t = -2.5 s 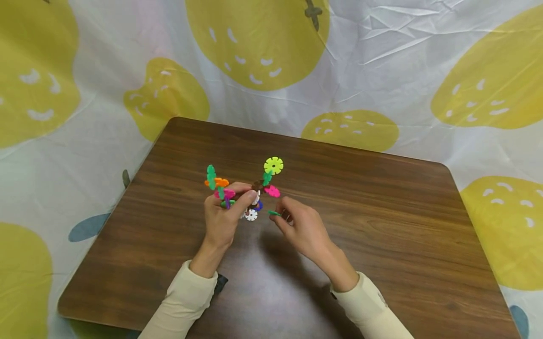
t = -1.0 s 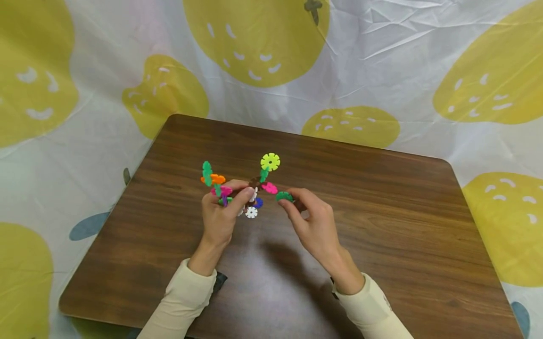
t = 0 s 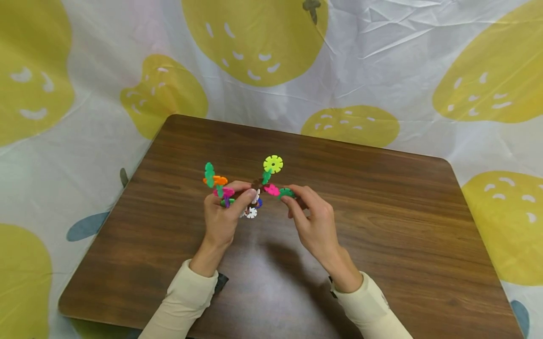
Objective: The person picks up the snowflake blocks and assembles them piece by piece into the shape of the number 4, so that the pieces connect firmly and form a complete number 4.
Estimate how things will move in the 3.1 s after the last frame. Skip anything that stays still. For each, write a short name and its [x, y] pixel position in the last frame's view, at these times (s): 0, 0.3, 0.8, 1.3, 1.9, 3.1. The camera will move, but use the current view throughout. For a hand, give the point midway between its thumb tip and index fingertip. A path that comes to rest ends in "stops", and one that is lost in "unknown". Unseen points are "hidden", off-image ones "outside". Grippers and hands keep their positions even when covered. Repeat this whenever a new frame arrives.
green snowflake block: [287, 193] [285, 193] [284, 192] [281, 190] [276, 190] [278, 199]

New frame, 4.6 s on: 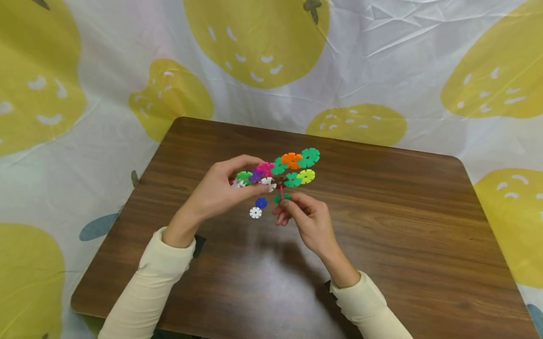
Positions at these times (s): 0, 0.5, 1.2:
multicolored snowflake block assembly: [268, 174] [269, 170] [265, 161]
left hand: [270, 178] [218, 158] [270, 184]

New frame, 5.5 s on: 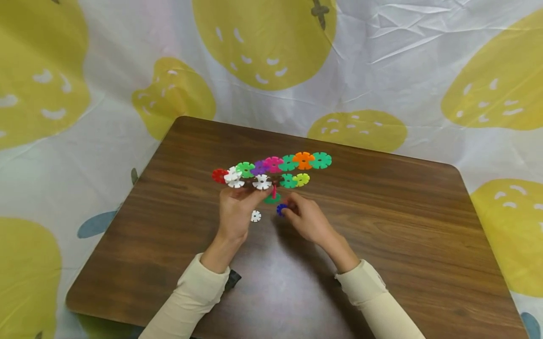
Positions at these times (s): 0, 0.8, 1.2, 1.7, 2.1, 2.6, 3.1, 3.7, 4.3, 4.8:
blue snowflake block: [283, 210] [291, 210] [296, 208] [304, 186] [296, 180] [286, 178] [286, 175] [286, 176] [283, 173] [279, 173]
right hand: [285, 206] [292, 207] [297, 203] [306, 184] [299, 184] [294, 177] [293, 175] [291, 179] [287, 178] [289, 182]

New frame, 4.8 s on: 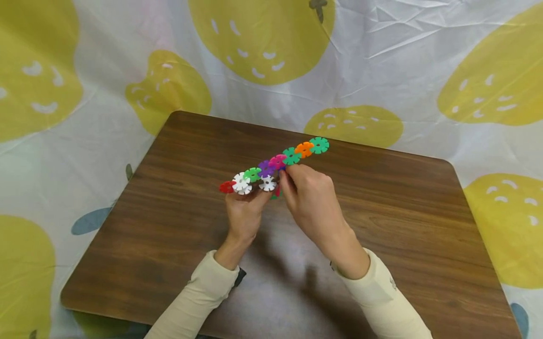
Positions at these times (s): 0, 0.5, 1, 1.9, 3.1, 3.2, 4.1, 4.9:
multicolored snowflake block assembly: [271, 169] [271, 170] [260, 164] [263, 162] [271, 165] stops
right hand: [287, 179] [285, 181] [304, 176] [282, 191] [258, 194] [257, 194] [256, 199] [261, 202]

